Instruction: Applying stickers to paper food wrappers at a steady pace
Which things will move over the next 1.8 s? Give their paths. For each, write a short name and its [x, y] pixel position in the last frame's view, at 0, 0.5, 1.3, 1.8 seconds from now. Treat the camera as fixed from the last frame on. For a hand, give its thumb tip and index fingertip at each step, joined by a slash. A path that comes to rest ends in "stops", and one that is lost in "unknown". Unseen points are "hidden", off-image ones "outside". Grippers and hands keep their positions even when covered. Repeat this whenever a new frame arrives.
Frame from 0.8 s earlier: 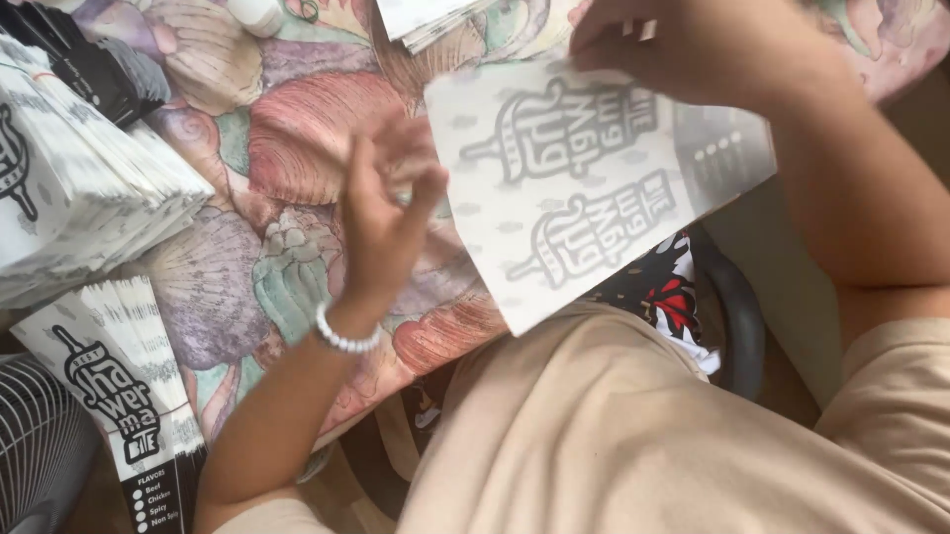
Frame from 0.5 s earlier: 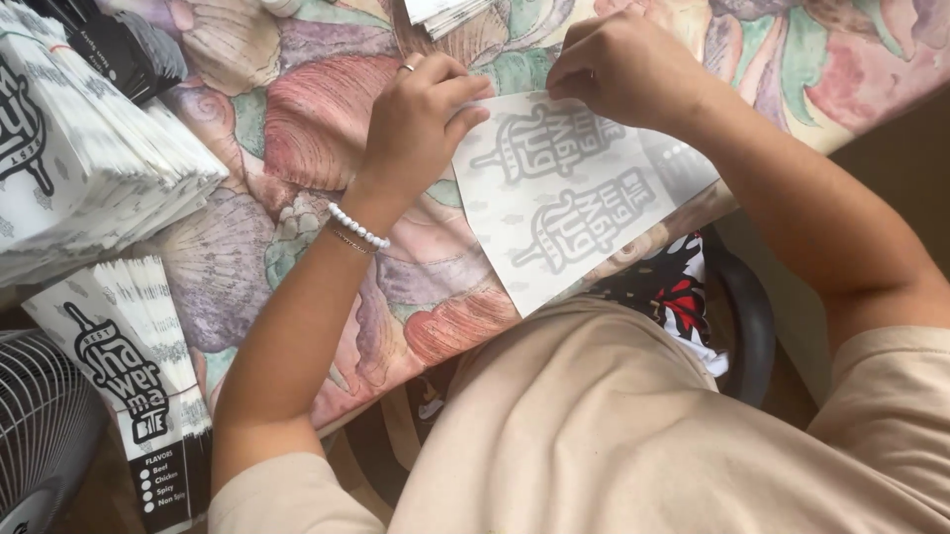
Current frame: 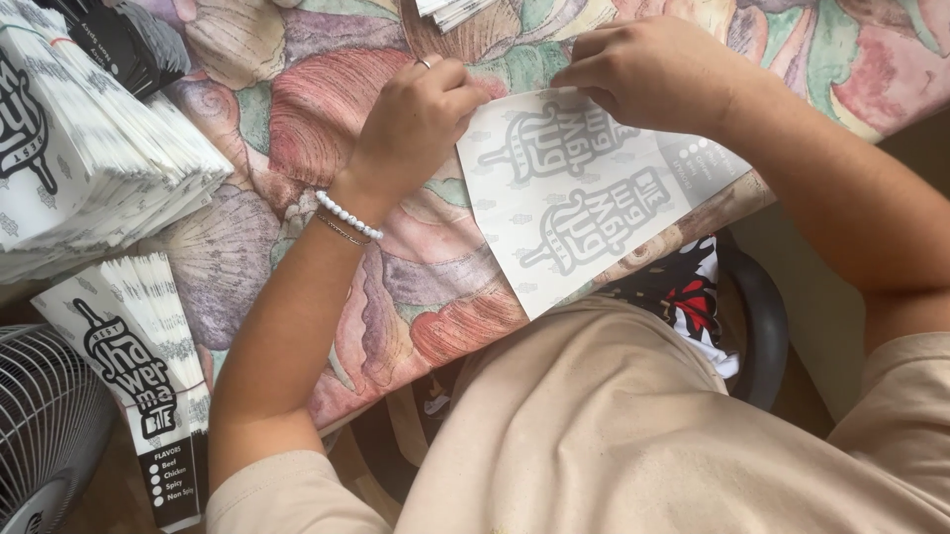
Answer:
printed paper food wrapper: [586, 193] [582, 197] [586, 199] [608, 187]
left hand: [485, 108]/[482, 104] [484, 113]/[487, 106] [468, 107]/[485, 95] [485, 148]/[510, 104]
right hand: [581, 87]/[555, 90] [596, 92]/[530, 101] [581, 92]/[513, 106] [672, 49]/[636, 62]

